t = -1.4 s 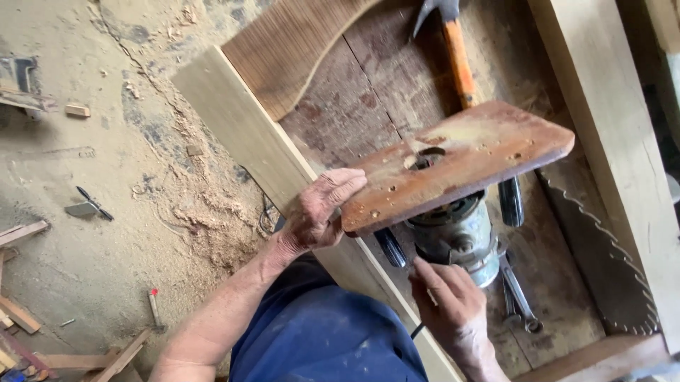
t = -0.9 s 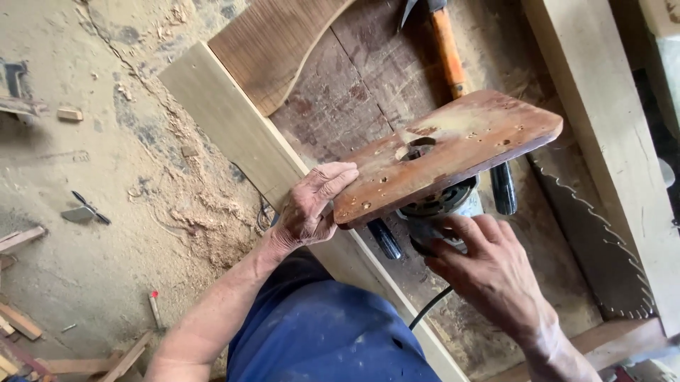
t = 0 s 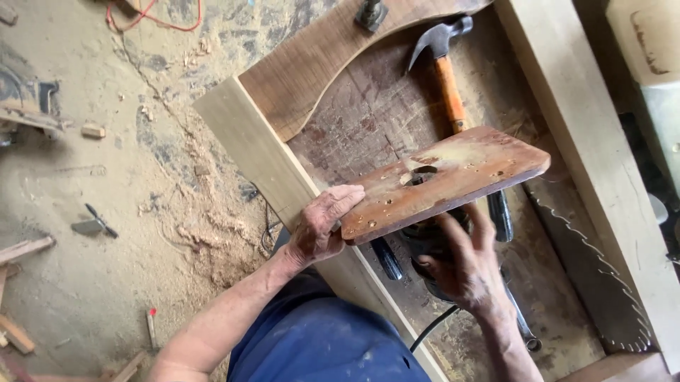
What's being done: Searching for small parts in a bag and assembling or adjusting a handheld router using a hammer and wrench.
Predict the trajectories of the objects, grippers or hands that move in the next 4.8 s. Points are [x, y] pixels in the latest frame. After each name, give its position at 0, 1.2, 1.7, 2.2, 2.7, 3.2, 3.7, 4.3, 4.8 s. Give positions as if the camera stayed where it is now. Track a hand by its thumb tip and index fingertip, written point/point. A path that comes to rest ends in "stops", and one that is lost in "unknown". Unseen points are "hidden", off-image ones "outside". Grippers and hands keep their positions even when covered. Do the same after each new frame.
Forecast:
blue-grey router with wooden base plate: [441, 218] [444, 232] [448, 229] [447, 234] [455, 244] [459, 243] [464, 245] [458, 245] [447, 243]
claw hammer with orange handle: [447, 83] [447, 83] [447, 83] [447, 83] [447, 83] [447, 83] [447, 83] [442, 81] [444, 65]
left hand: [346, 219]/[360, 193] [352, 211]/[368, 196] [334, 209]/[364, 190] [365, 168]/[378, 168] [415, 179]/[427, 173] [391, 169]/[397, 163] [369, 168]/[374, 167] [425, 87]/[458, 89] [437, 77]/[447, 79]
right hand: [422, 259]/[446, 214] [410, 265]/[474, 239] [450, 275]/[511, 237] [408, 235]/[465, 233] [413, 230]/[466, 233] [412, 231]/[471, 237] [422, 240]/[472, 240] [414, 240]/[465, 241] [411, 248]/[454, 249]

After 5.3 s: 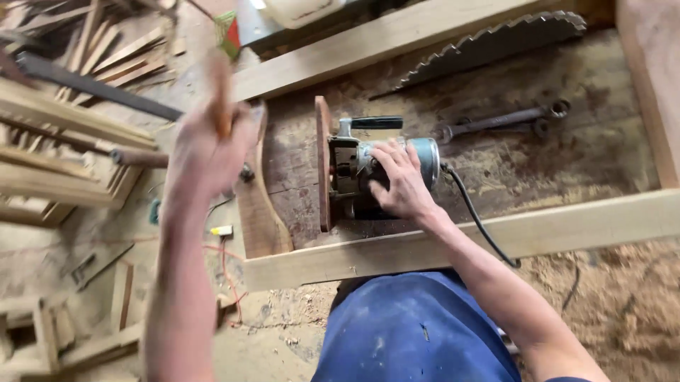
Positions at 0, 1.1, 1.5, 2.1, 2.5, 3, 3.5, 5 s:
claw hammer with orange handle: [221, 111] [324, 238] [330, 250] [319, 233] [309, 216] [276, 179] [292, 164] [293, 158]
left hand: [246, 132]/[254, 118] [337, 240]/[360, 220] [347, 245]/[371, 229] [336, 233]/[363, 221] [332, 212]/[354, 193] [282, 189]/[275, 164] [293, 156]/[287, 143] [385, 206]/[378, 186]
right hand: [366, 188]/[367, 156] [388, 190]/[382, 152] [389, 197]/[374, 149] [385, 199]/[374, 147] [387, 195]/[375, 146] [380, 191]/[377, 146] [392, 185]/[391, 139] [396, 163]/[383, 114]

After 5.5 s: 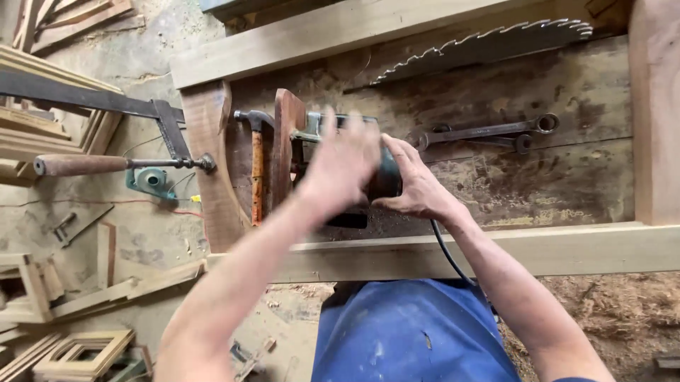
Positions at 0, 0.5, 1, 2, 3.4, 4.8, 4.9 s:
blue-grey router with wooden base plate: [342, 172] [348, 172] [342, 170] [326, 176] [323, 184] [334, 173] [334, 173]
left hand: [362, 191]/[378, 136] [368, 183]/[349, 110] [360, 149]/[351, 92] [366, 192]/[377, 151] [352, 190]/[371, 153] [317, 123]/[328, 98] [260, 131]/[263, 116]
right hand: [373, 211]/[382, 138] [369, 220]/[388, 143] [367, 222]/[386, 145] [368, 210]/[377, 156] [358, 212]/[367, 148] [426, 156]/[438, 138] [475, 149]/[478, 145]

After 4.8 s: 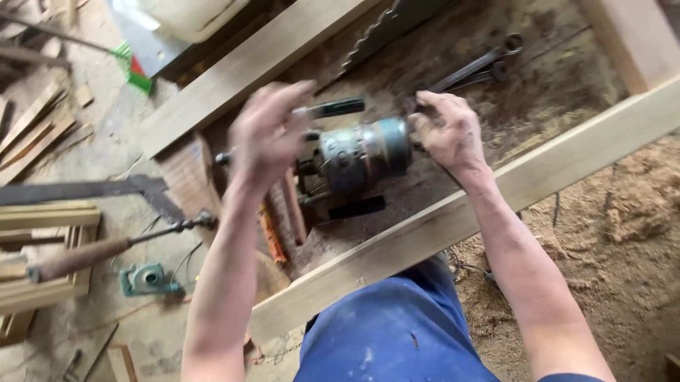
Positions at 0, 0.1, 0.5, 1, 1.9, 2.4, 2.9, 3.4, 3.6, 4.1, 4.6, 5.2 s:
claw hammer with orange handle: [261, 212] [261, 212] [256, 194] [230, 241] [333, 270] [328, 271] [331, 199] [331, 164] [335, 157] [356, 182] [348, 153] [325, 141]
short dark open-end wrench: [475, 79] [475, 79] [475, 79] [489, 96] [394, 69] [372, 89] [370, 119] [365, 129] [364, 133] [360, 142] hidden hidden
long silver combination wrench: [467, 71] [467, 71] [466, 63] [501, 69] stops
left hand: [307, 115]/[308, 88] [253, 149]/[251, 132] [270, 218]/[253, 205] [260, 253]/[245, 250] [344, 267]/[334, 259] [340, 266]/[327, 254] [353, 208]/[319, 175] [344, 181]/[311, 137] [353, 188]/[327, 145] [363, 204]/[357, 164] [349, 178]/[346, 134] [344, 146]/[358, 86]
right hand: [418, 114]/[422, 92] [458, 94]/[459, 89] [465, 66]/[487, 59] [477, 75]/[477, 62] [383, 83]/[378, 71] [381, 115]/[364, 84] [356, 128]/[357, 125] [346, 148]/[356, 147] [344, 149]/[356, 144] [345, 159]/[344, 147] [347, 142]/[338, 134] [363, 88]/[341, 78]

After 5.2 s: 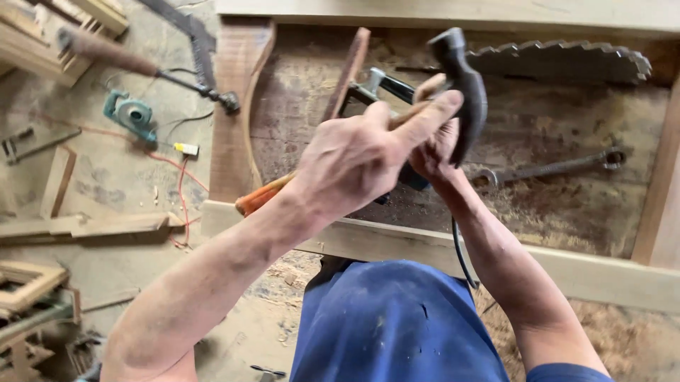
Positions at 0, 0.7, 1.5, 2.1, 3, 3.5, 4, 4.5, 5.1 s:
claw hammer with orange handle: [398, 125] [379, 129] [400, 133] [405, 133] [435, 110] [394, 116] [486, 53] [478, 75] [480, 87]
left hand: [398, 137]/[450, 100] [389, 138]/[420, 88] [402, 151]/[450, 112] [372, 162]/[411, 107] [415, 140]/[419, 76] [397, 119]/[447, 76] [423, 110]/[457, 48] [456, 116]/[482, 34] [414, 116]/[470, 62]
right hand: [443, 100]/[431, 78] [414, 112]/[416, 119] [416, 125]/[405, 136] [447, 98]/[442, 126] [429, 113]/[424, 115] [408, 121]/[402, 116] [420, 123]/[411, 103] [436, 126]/[421, 116] [432, 133]/[415, 137]

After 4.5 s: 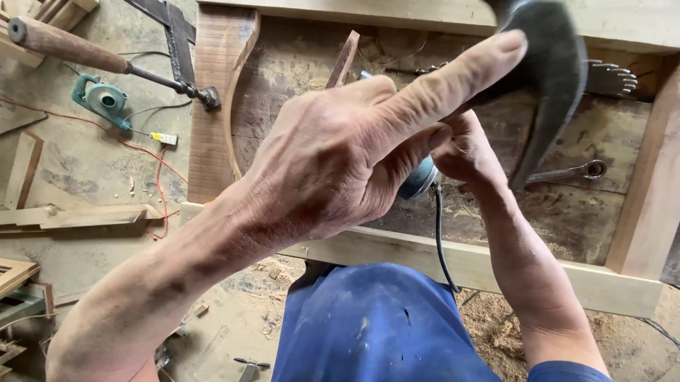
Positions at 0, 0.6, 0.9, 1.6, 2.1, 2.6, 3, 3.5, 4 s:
claw hammer with orange handle: [473, 101] [472, 106] [453, 110] [405, 121] [406, 122] [365, 145] [359, 144] [368, 189] [371, 197]
left hand: [448, 140]/[480, 61] [404, 132]/[464, 80] [405, 138]/[463, 89] [394, 132]/[454, 81] [399, 133]/[450, 79] [373, 141]/[417, 108] [353, 176]/[356, 107] [367, 196]/[393, 174] [374, 208]/[392, 182]
right hand: [424, 134]/[410, 124] [420, 141]/[404, 146] [404, 133]/[397, 117] [403, 134]/[416, 144] [413, 132]/[412, 134] [403, 145]/[402, 137] [387, 144]/[385, 131] [400, 166]/[397, 161] [401, 167]/[400, 158]

